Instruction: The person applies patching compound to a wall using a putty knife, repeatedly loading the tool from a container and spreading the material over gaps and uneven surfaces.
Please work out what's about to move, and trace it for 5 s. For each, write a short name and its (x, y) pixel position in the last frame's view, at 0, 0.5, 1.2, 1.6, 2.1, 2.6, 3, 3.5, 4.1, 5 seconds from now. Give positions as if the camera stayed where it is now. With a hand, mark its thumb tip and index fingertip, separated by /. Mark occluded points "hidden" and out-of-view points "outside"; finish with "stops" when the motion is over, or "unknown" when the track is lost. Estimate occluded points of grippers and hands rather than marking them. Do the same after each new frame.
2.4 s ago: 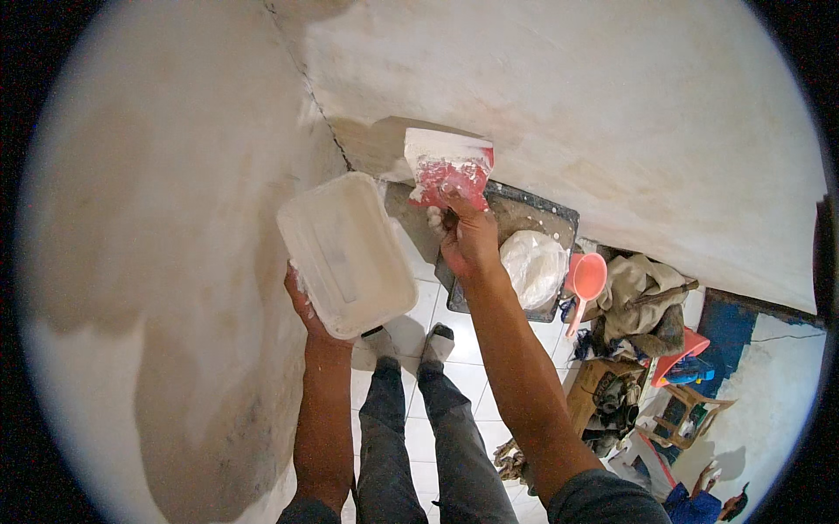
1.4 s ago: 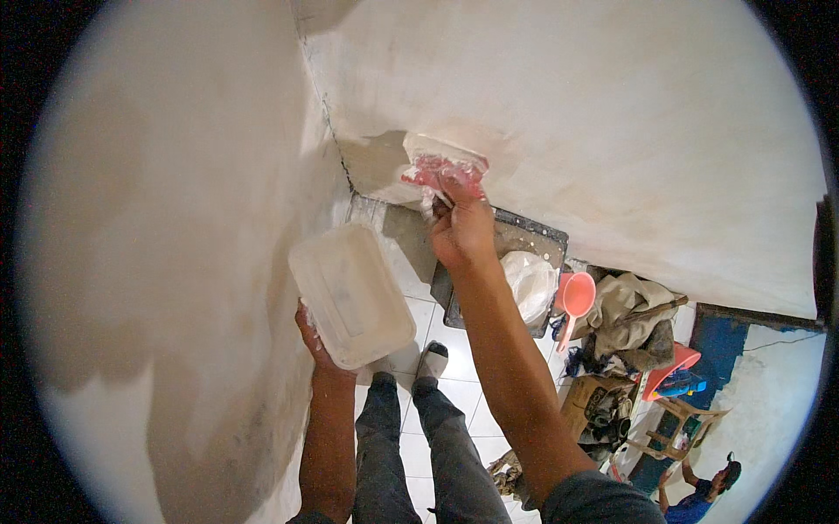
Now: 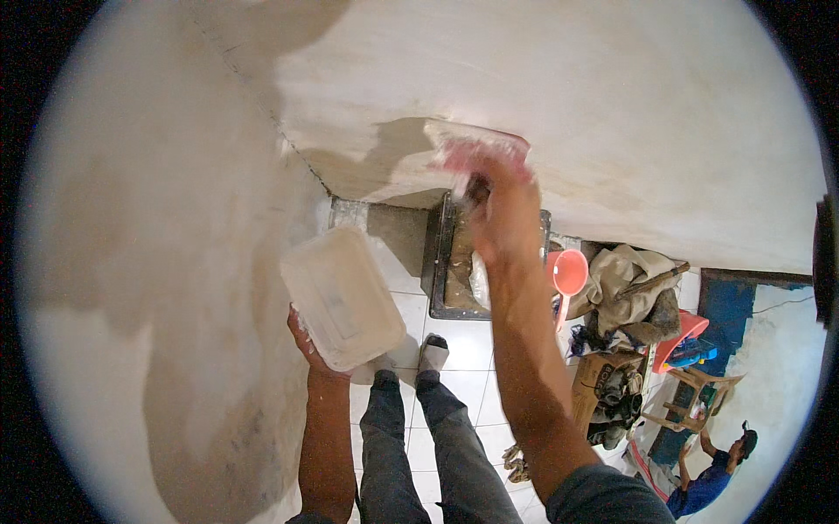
white rectangular plastic container: (342, 299) (353, 299) (371, 292) (400, 272) (421, 272) (419, 261) (399, 256) (392, 272) (391, 279) (381, 282)
red putty knife: (478, 149) (482, 170) (465, 202) (472, 286) (475, 257) (483, 253) (516, 218) (530, 186) (511, 202) (549, 205)
left hand: (288, 310)/(320, 277) (297, 308)/(324, 276) (317, 301)/(346, 274) (358, 269)/(394, 247) (374, 266)/(405, 248) (366, 256)/(402, 235) (336, 260)/(370, 234) (329, 276)/(365, 248) (333, 285)/(365, 255) (323, 290)/(350, 260)
right hand: (477, 160)/(471, 152) (492, 168)/(485, 166) (459, 220)/(455, 214) (486, 294)/(486, 290) (488, 256)/(485, 253) (509, 252)/(492, 248) (515, 240)/(511, 235) (533, 203)/(529, 191) (518, 211)/(515, 201) (564, 204)/(556, 199)

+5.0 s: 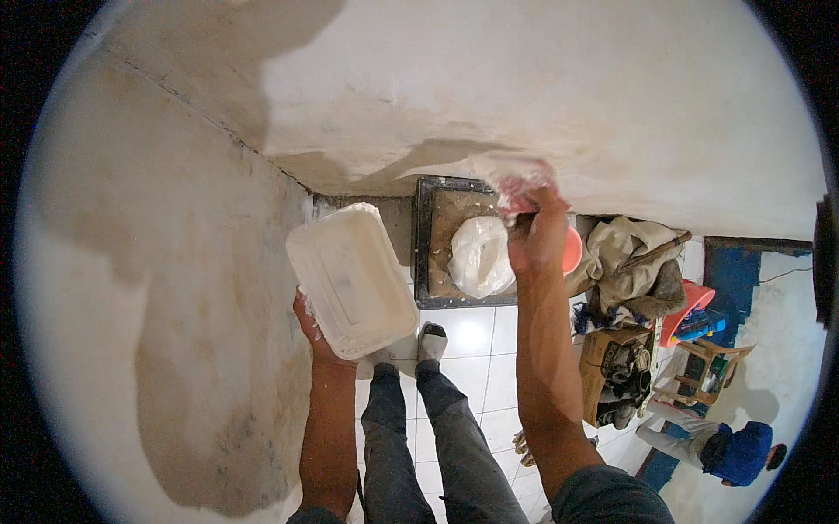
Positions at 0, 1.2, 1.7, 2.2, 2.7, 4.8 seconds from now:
white rectangular plastic container: (351, 280) (370, 277) (351, 284) (351, 279) (324, 293) (353, 497)
red putty knife: (522, 182) (522, 211) (408, 145) (486, 145) (486, 162) hidden
left hand: (292, 294)/(319, 260) (310, 285)/(342, 258) (292, 296)/(318, 263) (292, 291)/(321, 259) (269, 313)/(295, 278) (126, 451)/(278, 290)
right hand: (538, 180)/(528, 175) (520, 221)/(516, 222) (399, 185)/(408, 168) (457, 150)/(473, 156) (461, 169)/(468, 175) unknown

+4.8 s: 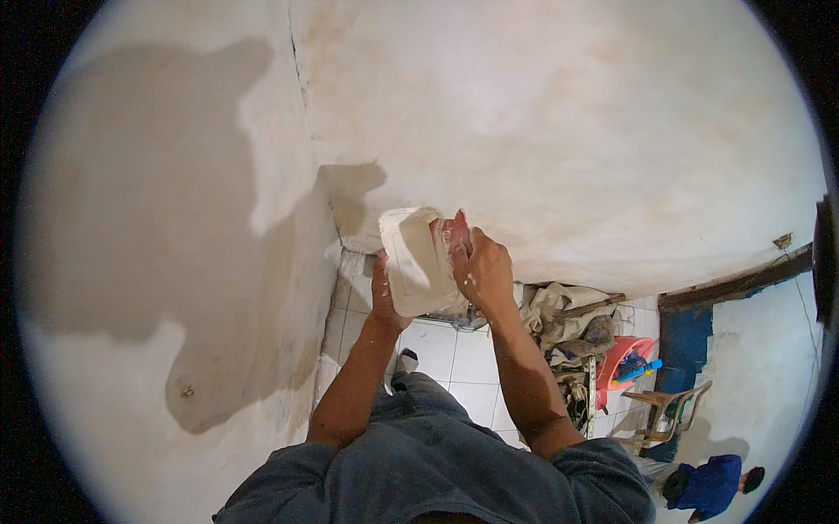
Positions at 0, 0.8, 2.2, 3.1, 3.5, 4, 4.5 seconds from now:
white rectangular plastic container: (416, 262) (408, 267) (402, 257) (391, 254) (394, 260) (381, 250) (378, 240)
red putty knife: (451, 242) (422, 245) (449, 239) (420, 241) (401, 242) (428, 235) (435, 245)
left hand: (378, 252)/(412, 237) (371, 248)/(409, 223) (355, 245)/(404, 220) (354, 237)/(397, 215) (359, 241)/(397, 221) (343, 235)/(387, 216) (339, 226)/(380, 212)
right hand: (455, 245)/(468, 248) (437, 242)/(442, 246) (456, 234)/(462, 245) (439, 240)/(446, 246) (414, 247)/(414, 249) (450, 240)/(441, 236) (454, 252)/(449, 251)

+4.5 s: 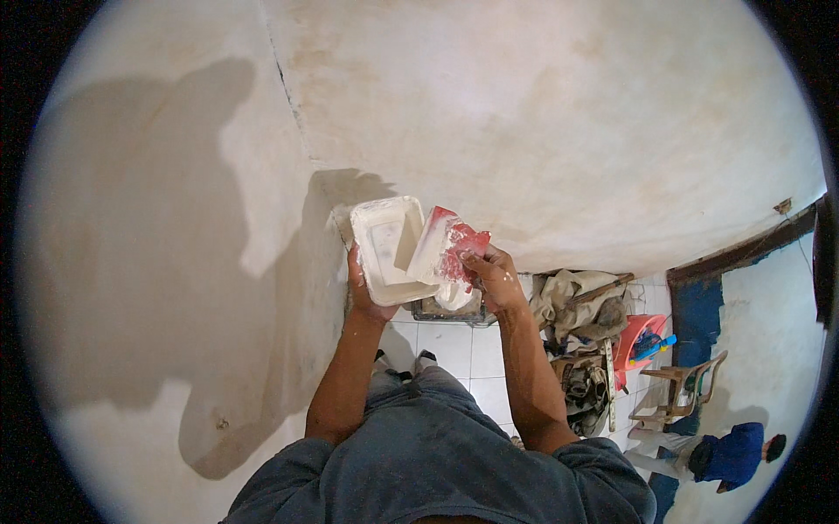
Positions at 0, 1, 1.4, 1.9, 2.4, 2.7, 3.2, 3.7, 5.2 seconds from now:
white rectangular plastic container: (392, 250) (369, 275) (367, 277) (365, 280) (361, 278) (364, 279) (369, 279) (365, 275) (378, 272)
red putty knife: (446, 249) (467, 205) (466, 194) (469, 188) (483, 142) (455, 200) (477, 190) (436, 148) (418, 169)
left hand: (355, 242)/(391, 224) (332, 271)/(360, 253) unknown
right hand: (464, 254)/(460, 254) (468, 216)/(469, 211) (472, 193)/(472, 192) (480, 200)/(477, 190) (500, 148)/(497, 148) (466, 200)/(466, 196) (474, 195)/(472, 194) (425, 152)/(438, 150) (421, 184)/(420, 184)

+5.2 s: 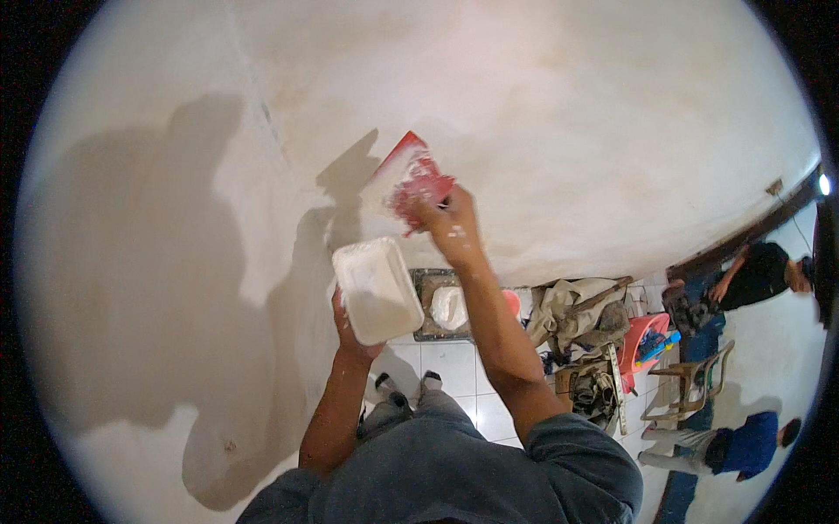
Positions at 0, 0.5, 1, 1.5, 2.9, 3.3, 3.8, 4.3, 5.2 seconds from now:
red putty knife: (410, 182) (421, 276) (403, 272) (413, 281) (464, 220) (498, 167) (475, 197) (474, 214) (487, 181)
left hand: (334, 288)/(365, 269) (346, 281)/(378, 263) (349, 279)/(382, 261) (353, 274)/(387, 256) (327, 277)/(359, 258) (330, 279)/(360, 259) unknown
right hand: (414, 197)/(413, 197) (440, 268)/(442, 274) (416, 266)/(423, 270) (428, 273)/(435, 276) (468, 228)/(466, 223) (492, 161)/(494, 165) (480, 187)/(481, 189) (473, 210)/(469, 211) (484, 172)/(484, 176)

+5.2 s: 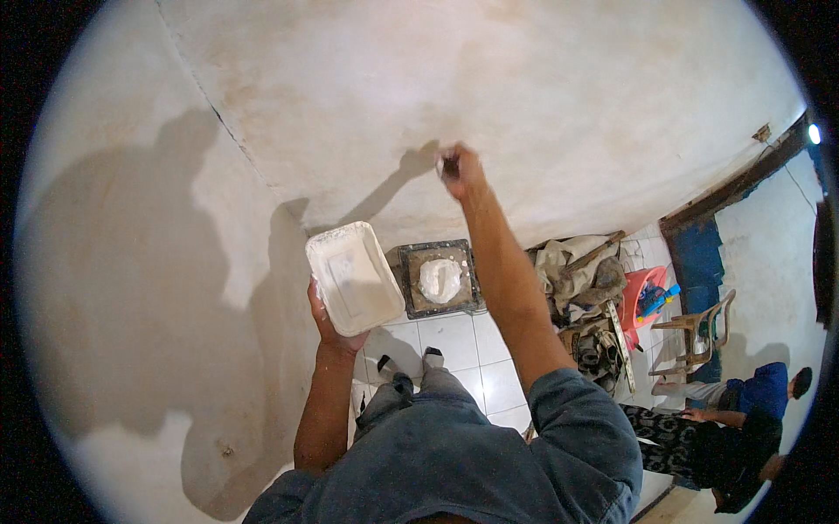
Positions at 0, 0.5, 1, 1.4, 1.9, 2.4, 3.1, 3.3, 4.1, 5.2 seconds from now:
white rectangular plastic container: (355, 278) (344, 286) (340, 283) (346, 281) (347, 276) (355, 272) (373, 259) stops
red putty knife: (450, 156) (442, 186) (400, 176) (448, 95) (425, 160) (392, 266) (406, 239) (399, 245) (398, 231) (411, 234)
left hand: (309, 281)/(338, 260) (300, 290)/(329, 266) (292, 295)/(321, 266) (299, 289)/(329, 262) (300, 280)/(330, 250) (318, 270)/(351, 242) (332, 257)/(368, 231) (339, 249)/(377, 224) (345, 255)/(382, 236) (327, 262)/(381, 223)
right hand: (446, 147)/(446, 151) (426, 181)/(437, 184) (397, 196)/(405, 193) (448, 89)/(455, 91) (429, 181)/(422, 159) (420, 243)/(420, 236) (424, 229)/(434, 227) (420, 231)/(430, 228) (417, 227)/(420, 223) (436, 257)/(424, 239)

